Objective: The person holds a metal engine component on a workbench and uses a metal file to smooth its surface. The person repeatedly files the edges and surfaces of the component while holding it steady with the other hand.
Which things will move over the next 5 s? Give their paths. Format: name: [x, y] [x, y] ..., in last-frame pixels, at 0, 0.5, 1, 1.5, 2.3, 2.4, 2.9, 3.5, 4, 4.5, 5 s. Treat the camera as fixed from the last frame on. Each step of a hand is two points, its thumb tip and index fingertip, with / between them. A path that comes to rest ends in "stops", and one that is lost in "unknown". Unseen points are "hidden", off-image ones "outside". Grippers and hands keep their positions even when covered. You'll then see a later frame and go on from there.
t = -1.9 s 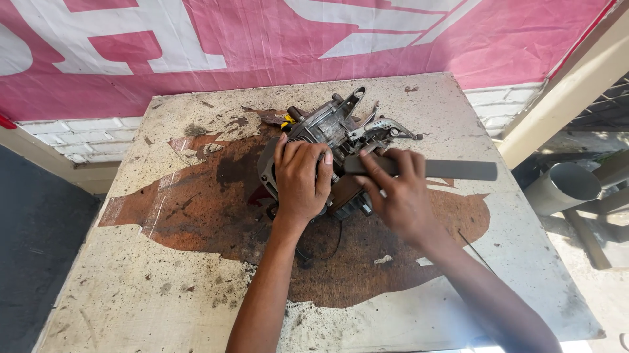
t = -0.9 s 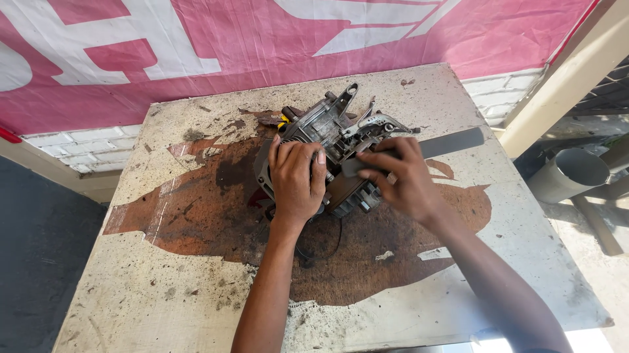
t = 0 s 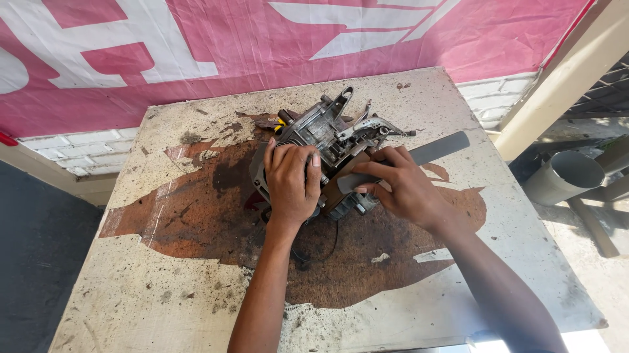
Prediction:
flat gray file strip: [417, 156] [419, 159] [420, 160] [429, 155] [415, 158] [422, 154] [425, 150] [454, 148] [459, 152] [437, 161] [430, 137]
left hand: [313, 156]/[319, 151] [313, 156]/[319, 151] [313, 155]/[319, 151] [313, 156]/[318, 151] [308, 158]/[319, 152] [303, 163]/[320, 150] [310, 157]/[319, 151] [327, 159]/[319, 155] stops
right hand: [357, 186]/[353, 170] [362, 186]/[355, 170] [356, 182]/[356, 166] [364, 171]/[366, 155] [357, 193]/[354, 175] [367, 184]/[364, 167] [373, 183]/[368, 165] [388, 166]/[387, 148] [391, 165]/[388, 150] [374, 182]/[369, 167] [419, 147]/[416, 127]

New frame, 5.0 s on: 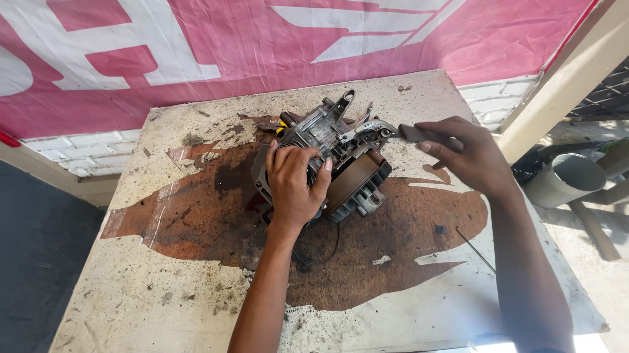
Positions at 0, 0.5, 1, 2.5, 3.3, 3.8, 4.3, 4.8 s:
flat gray file strip: [432, 137] [451, 160] [447, 167] [418, 164] [420, 162] [434, 152] [441, 154] [422, 162]
left hand: [326, 159]/[321, 156] [327, 159]/[321, 155] [326, 159]/[321, 156] [326, 159]/[320, 155] [312, 158]/[320, 153] stops
right hand: [421, 147]/[418, 127] [378, 173]/[379, 158] [373, 177]/[375, 158] [356, 188]/[355, 173] [359, 186]/[355, 159] [365, 178]/[365, 158] [375, 172]/[372, 153] [371, 183]/[360, 167]

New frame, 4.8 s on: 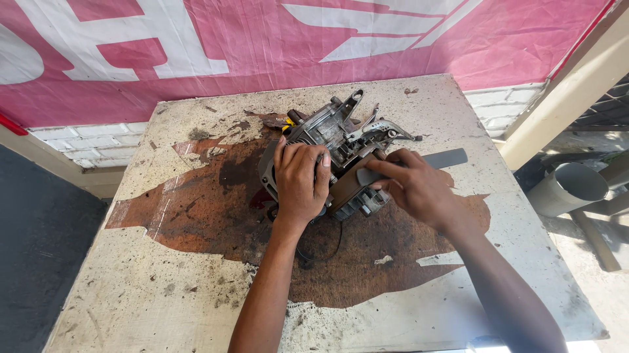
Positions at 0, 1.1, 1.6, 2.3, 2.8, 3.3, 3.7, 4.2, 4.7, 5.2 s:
flat gray file strip: [429, 162] [447, 136] [424, 144] [440, 148] [438, 152] [434, 153] [448, 160] [444, 163] [424, 171] [435, 168]
right hand: [377, 182]/[366, 165] [386, 176]/[387, 152] [369, 191]/[368, 167] [371, 169]/[379, 145] [369, 161]/[385, 140] [363, 171]/[375, 149] [370, 164]/[384, 144] [367, 164]/[387, 148] [355, 177]/[369, 161] [367, 165]/[379, 153]

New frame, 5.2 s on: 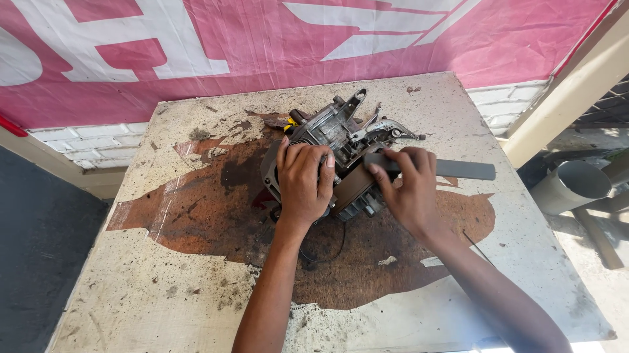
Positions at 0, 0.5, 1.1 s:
flat gray file strip: [440, 168] [423, 167] [437, 154]
right hand: [371, 165]/[383, 153] [354, 182]/[366, 163] [370, 168]/[381, 149]

